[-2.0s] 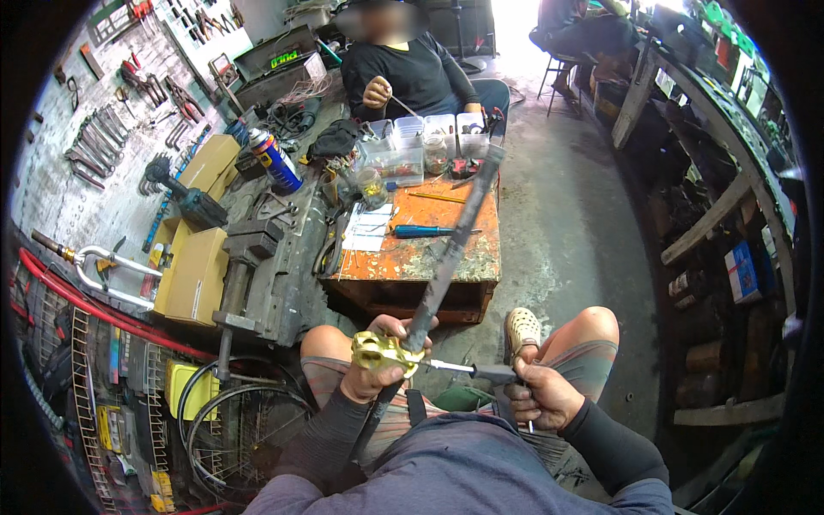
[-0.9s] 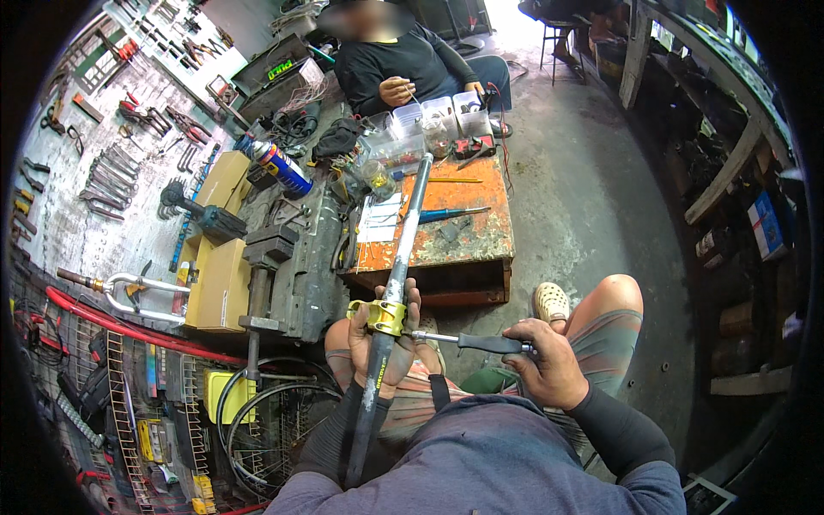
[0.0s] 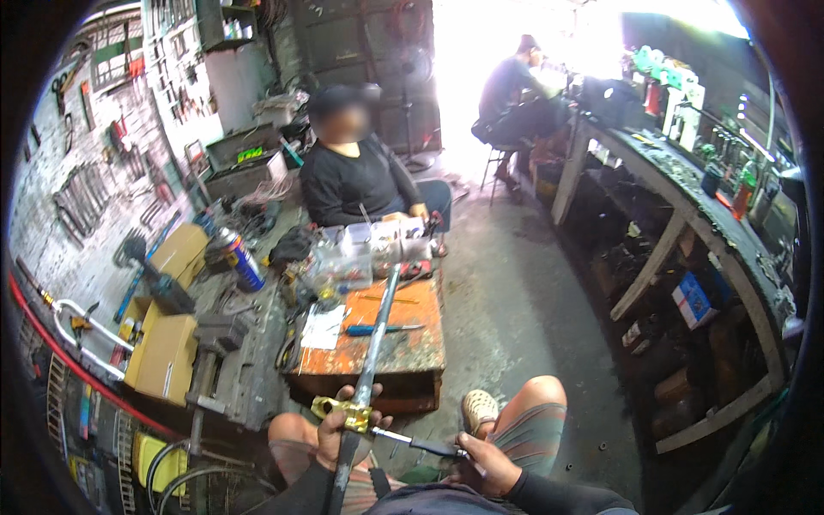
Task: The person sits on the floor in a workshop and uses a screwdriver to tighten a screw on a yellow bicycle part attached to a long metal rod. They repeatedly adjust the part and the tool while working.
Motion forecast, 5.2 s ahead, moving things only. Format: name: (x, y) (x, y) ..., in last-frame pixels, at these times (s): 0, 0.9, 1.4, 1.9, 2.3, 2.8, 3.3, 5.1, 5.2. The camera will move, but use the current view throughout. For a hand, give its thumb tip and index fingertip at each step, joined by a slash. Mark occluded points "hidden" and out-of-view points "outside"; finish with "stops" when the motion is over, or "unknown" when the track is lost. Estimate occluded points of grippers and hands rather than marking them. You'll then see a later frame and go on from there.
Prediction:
metal handlebar with yellow stem clamp: (358, 416) (337, 411) (326, 405) (330, 411) (339, 420) (354, 429) (345, 427) (326, 395) (326, 396)
black-handled T-bar screwdriver: (427, 445) (415, 435) (403, 427) (408, 434) (415, 439) (427, 448) (429, 445) (425, 327) (422, 326)
left hand: (337, 413)/(346, 387) (319, 406)/(323, 384) (308, 399)/(316, 381) (312, 407)/(318, 386) (323, 419)/(327, 392) (341, 441)/(347, 404) (324, 426)/(333, 393) (305, 388)/(330, 369) (303, 388)/(331, 369)
right hand: (463, 436)/(448, 444) (447, 445)/(447, 442) (453, 450)/(438, 430) (457, 443)/(461, 409) (454, 434)/(453, 441) (460, 441)/(451, 453) (461, 443)/(453, 453) (444, 344)/(438, 327) (439, 339)/(431, 322)

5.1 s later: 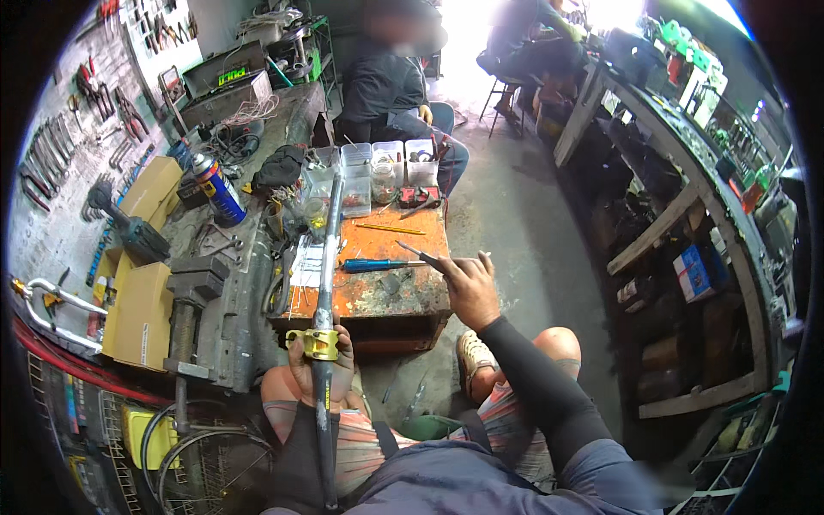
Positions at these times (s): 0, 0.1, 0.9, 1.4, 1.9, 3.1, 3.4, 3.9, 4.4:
metal handlebar with yellow stem clamp: (322, 344) (322, 345) (314, 340) (326, 341) (331, 343) (283, 331) (209, 332) (254, 364) (283, 367)
black-handled T-bar screwdriver: (435, 263) (431, 260) (420, 250) (420, 250) (420, 250) (419, 248) (424, 246) (420, 335) (402, 358)
left hand: (297, 338)/(325, 313) (295, 338)/(326, 312) (286, 334)/(321, 310) (296, 332)/(333, 310) (299, 334)/(340, 313) (256, 332)/(270, 310) (174, 340)/(202, 310) (219, 366)/(258, 331) (248, 367)/(288, 339)
right hand: (453, 282)/(447, 262) (447, 276)/(439, 256) (410, 285)/(409, 274) (356, 339)/(348, 331) (356, 341)/(350, 338) (445, 262)/(438, 243) (437, 253)/(440, 243) (442, 338)/(436, 314) (423, 364)/(415, 342)

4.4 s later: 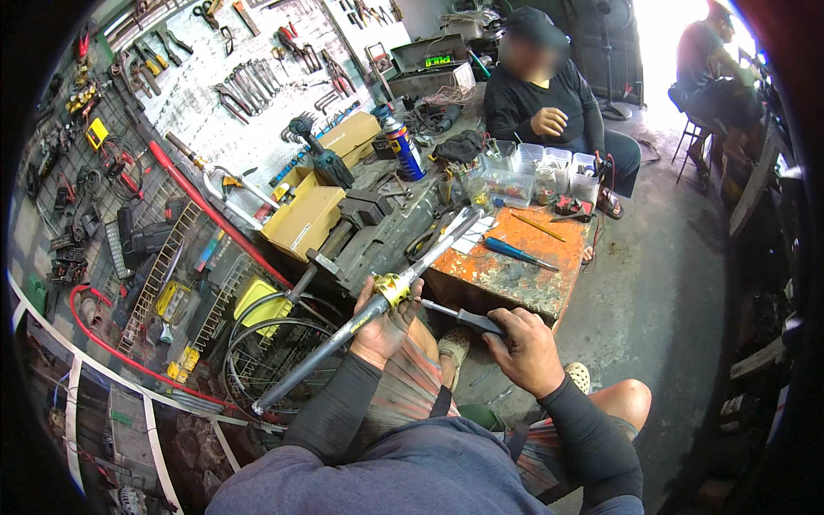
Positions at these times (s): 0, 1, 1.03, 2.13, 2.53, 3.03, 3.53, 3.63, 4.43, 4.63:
metal handlebar with yellow stem clamp: (391, 290) (420, 283) (419, 284) (445, 271) (503, 250) (501, 250) (510, 258) (518, 259) (506, 257) (510, 262)
black-handled T-bar screwdriver: (472, 319) (484, 319) (489, 318) (509, 273) (564, 248) (568, 249) (586, 264) (588, 260) (571, 262) (574, 257)
left hand: (365, 276)/(407, 273) (395, 273)/(426, 271) (400, 273)/(429, 270) (424, 261)/(462, 252) (480, 237)/(520, 231) (480, 236)/(520, 235) (489, 246)/(523, 244) stops
right hand: (490, 339)/(493, 316) (501, 333)/(501, 320) (505, 331)/(504, 322) (529, 284)/(539, 263) (564, 249)/(581, 225) (556, 256)/(576, 234) (568, 268)/(586, 250) (575, 260)/(590, 239) (558, 265)/(569, 254) (561, 256)/(571, 246)

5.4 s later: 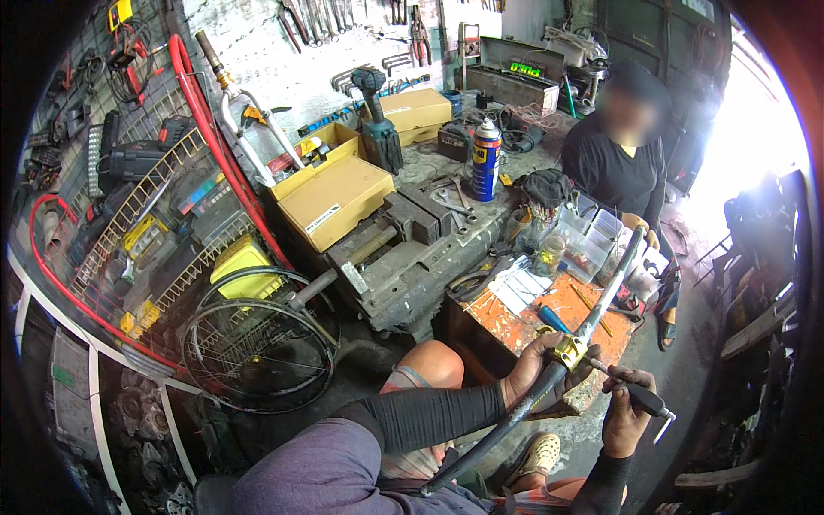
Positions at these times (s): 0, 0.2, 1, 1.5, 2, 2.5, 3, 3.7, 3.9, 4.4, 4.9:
metal handlebar with yellow stem clamp: (569, 351) (568, 357) (559, 353) (559, 353) (559, 351) (567, 352) (566, 350) (563, 352) (553, 348) stops
black-handled T-bar screwdriver: (637, 391) (642, 385) (626, 396) (628, 390) (627, 390) (634, 386) (634, 383) (632, 383) (621, 384) (621, 384) (611, 386)
left hand: (557, 333)/(590, 340) (558, 338)/(589, 345) (548, 329)/(582, 342) (547, 329)/(581, 343) (547, 330)/(580, 341) (553, 336)/(583, 348) (553, 331)/(586, 340) (549, 336)/(573, 345) (542, 325)/(574, 336) (541, 326)/(574, 338) (536, 328)/(568, 333)
right hand: (619, 384)/(628, 376) (624, 377)/(633, 366) (602, 389)/(617, 376) (603, 383)/(617, 373) (607, 386)/(619, 373) (613, 385)/(624, 379) (622, 384)/(634, 368) (618, 381)/(632, 367) (602, 383)/(613, 372) (599, 379)/(612, 369) (595, 388)/(606, 379)

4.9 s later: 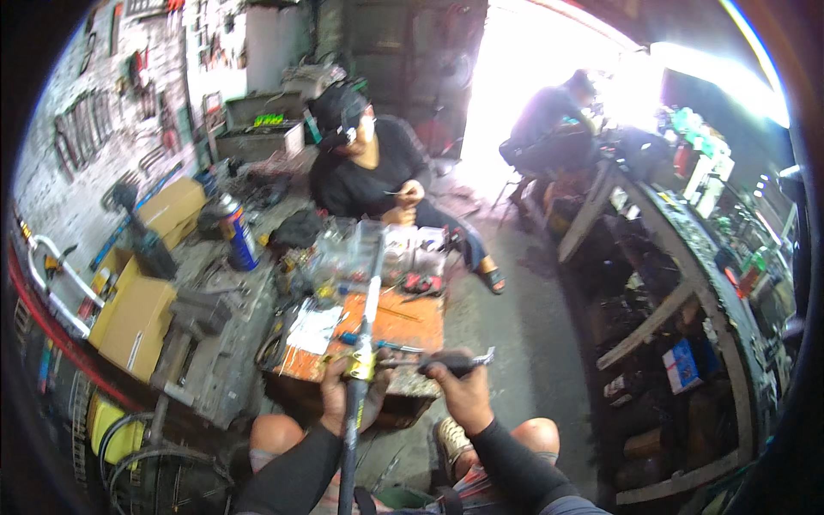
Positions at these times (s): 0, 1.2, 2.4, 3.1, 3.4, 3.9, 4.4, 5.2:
metal handlebar with yellow stem clamp: (360, 366) (387, 390) (380, 385) (379, 384) (385, 390) (389, 389) (402, 388) (390, 375)
black-handled T-bar screwdriver: (442, 362) (471, 411) (463, 409) (462, 398) (470, 411) (478, 401) (489, 399) (462, 400)
left hand: (339, 357)/(372, 343) (367, 381)/(411, 371) (359, 375)/(399, 363) (360, 379)/(397, 367) (364, 383)/(410, 374) (372, 383)/(411, 370) (380, 381)/(414, 365) (377, 368)/(409, 363)
right hand: (426, 372)/(433, 359) (515, 410)/(499, 412) (513, 413)/(516, 397) (519, 409)/(512, 395) (515, 414)/(503, 419) (516, 412)/(508, 415) (528, 412)/(522, 411) (505, 419)/(505, 401)

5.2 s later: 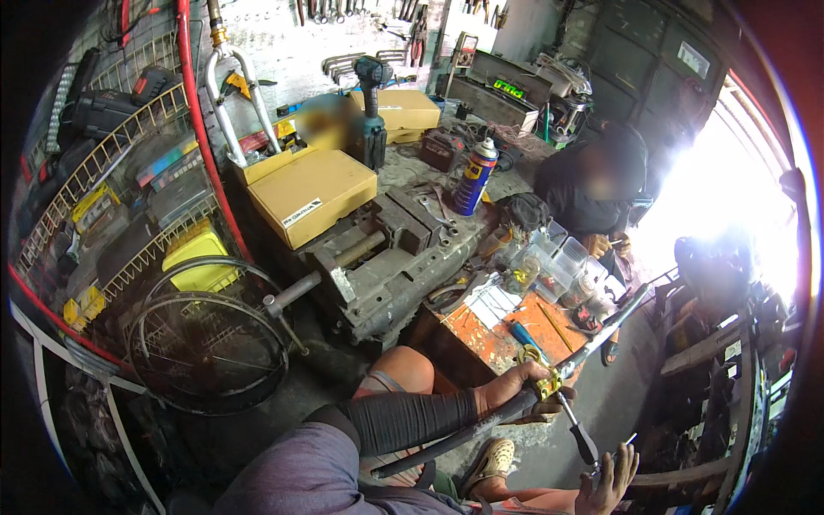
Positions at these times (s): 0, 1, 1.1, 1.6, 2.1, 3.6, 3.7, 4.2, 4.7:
metal handlebar with yellow stem clamp: (548, 384) (536, 401) (536, 406) (539, 414) (528, 377) (532, 395) (528, 393) (525, 394) (521, 385)
black-handled T-bar screwdriver: (581, 435) (567, 449) (560, 455) (563, 461) (578, 422) (559, 444) (558, 445) (562, 447) (567, 446)
left hand: (545, 373)/(567, 383) (531, 396)/(556, 393) (531, 402)/(557, 392) (537, 411)/(557, 402) (527, 358)/(547, 376) (532, 385)/(555, 386) (530, 377)/(552, 383) (525, 371)/(552, 387) (519, 359)/(547, 377)
right hand: (597, 468)/(608, 454) (579, 462)/(575, 454) (578, 464)/(564, 461) (581, 464)/(566, 463) (589, 462)/(600, 445) (565, 457)/(556, 452) (563, 460)/(563, 446) (566, 466)/(571, 453) (562, 472)/(579, 452)

